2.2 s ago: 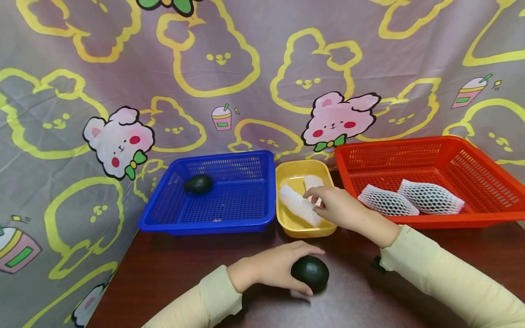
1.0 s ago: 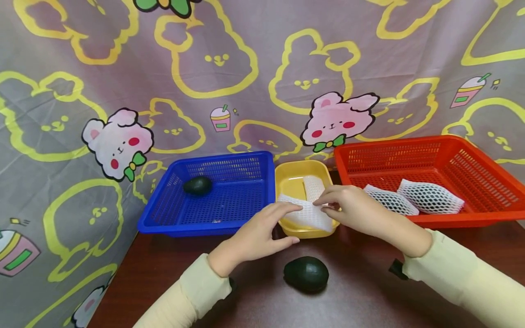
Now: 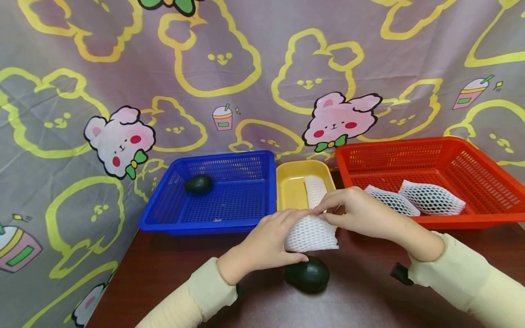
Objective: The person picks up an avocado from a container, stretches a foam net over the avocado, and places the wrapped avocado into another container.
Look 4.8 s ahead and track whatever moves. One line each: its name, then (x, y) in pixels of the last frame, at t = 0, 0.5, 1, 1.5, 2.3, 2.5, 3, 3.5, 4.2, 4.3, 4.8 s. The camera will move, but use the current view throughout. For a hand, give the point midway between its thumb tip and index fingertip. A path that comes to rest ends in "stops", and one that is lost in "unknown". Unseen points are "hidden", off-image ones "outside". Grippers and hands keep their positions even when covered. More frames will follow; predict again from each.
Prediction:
white foam net sleeve: (311, 234) (304, 231) (295, 226) (295, 229) (283, 271) (287, 281) (284, 276) (289, 271) (289, 273) (287, 271) (292, 267)
left hand: (310, 235) (302, 232) (298, 229) (300, 232) (297, 248) (297, 251) (290, 250) (269, 262) (282, 259) (278, 260) (274, 259)
right hand: (316, 219) (321, 212) (322, 223) (307, 243) (296, 257) (296, 260) (303, 263) (311, 260) (307, 266) (309, 266) (316, 265)

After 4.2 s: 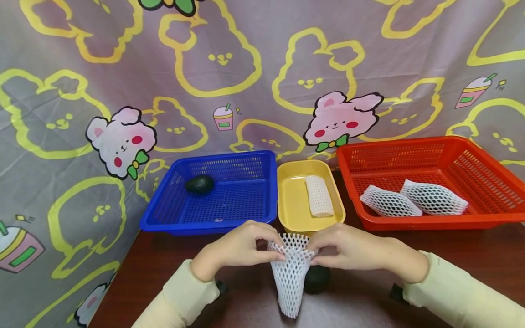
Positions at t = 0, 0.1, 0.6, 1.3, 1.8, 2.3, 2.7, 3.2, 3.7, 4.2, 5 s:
white foam net sleeve: (290, 273) (288, 272) (293, 267) (286, 260) (289, 237) (286, 234) (281, 239) (278, 249) (273, 253) (269, 255) (273, 262)
left hand: (282, 259) (279, 260) (275, 260) (294, 233) (299, 237) (294, 234) (289, 240) (286, 252) (279, 257) (274, 260) (279, 268)
right hand: (308, 266) (310, 266) (317, 265) (304, 258) (303, 246) (306, 244) (312, 251) (315, 260) (312, 267) (311, 272) (312, 274)

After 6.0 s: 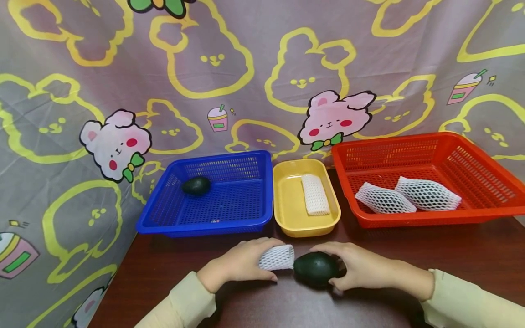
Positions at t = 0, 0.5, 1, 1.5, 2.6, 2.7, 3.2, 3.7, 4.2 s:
white foam net sleeve: (276, 258) (277, 257) (282, 260) (284, 259) (290, 260) stops
dark green avocado: (316, 269) (317, 261) (315, 262) (311, 258) stops
left hand: (282, 262) (283, 262) (290, 264) (294, 260) (299, 261) (299, 261) (302, 261) (297, 260) (292, 265)
right hand: (319, 268) (321, 261) (316, 260) (312, 258) (314, 260) (315, 260) (314, 262) stops

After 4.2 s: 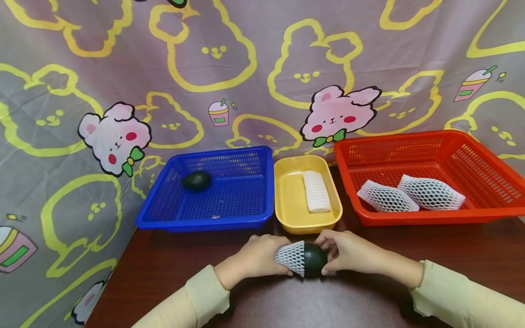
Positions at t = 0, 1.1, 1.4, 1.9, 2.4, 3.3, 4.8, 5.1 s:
white foam net sleeve: (290, 258) (302, 256) (305, 256) (296, 256) (298, 259) (291, 259) (303, 259) (298, 257)
dark green avocado: (308, 259) (309, 256) (309, 256) (302, 256) stops
left hand: (292, 263) (306, 261) (308, 262) (298, 258) (300, 262) (285, 261) (301, 262) (292, 259)

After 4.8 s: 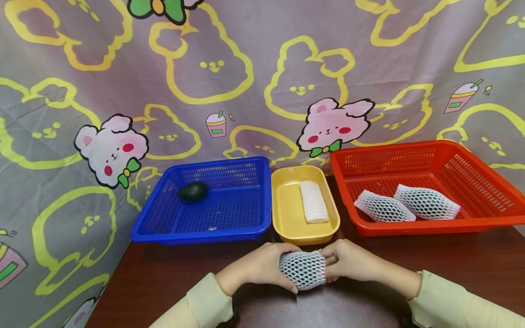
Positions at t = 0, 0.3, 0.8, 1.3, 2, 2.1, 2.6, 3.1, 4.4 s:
white foam net sleeve: (302, 270) (296, 268) (293, 269) (295, 271) (298, 268) (297, 267) (297, 264) stops
left hand: (300, 272) (290, 270) (284, 273) (287, 274) (289, 271) (288, 271) (287, 265) (285, 262) (275, 260)
right hand: (316, 274) (317, 274) (316, 272) (316, 276) (323, 268) (325, 266) (319, 254) (305, 266) (304, 259)

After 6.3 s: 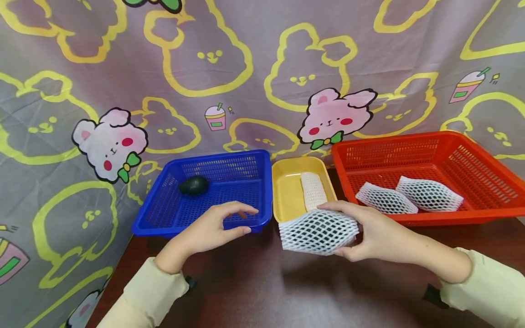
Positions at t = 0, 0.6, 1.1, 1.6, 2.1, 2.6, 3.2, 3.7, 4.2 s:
white foam net sleeve: (318, 232) (336, 218) (354, 196) (379, 169) (388, 164) (386, 166) (378, 173) (373, 174) (373, 175)
dark green avocado: (322, 232) (340, 218) (357, 196) (382, 169) (390, 164) (388, 166) (380, 173) (375, 174) (375, 175)
left hand: (253, 222) (230, 199) (217, 190) (199, 181) (187, 167) (191, 163) (197, 178) (194, 186) (199, 191)
right hand: (326, 232) (342, 217) (362, 197) (387, 171) (398, 163) (397, 164) (388, 172) (384, 174) (385, 176)

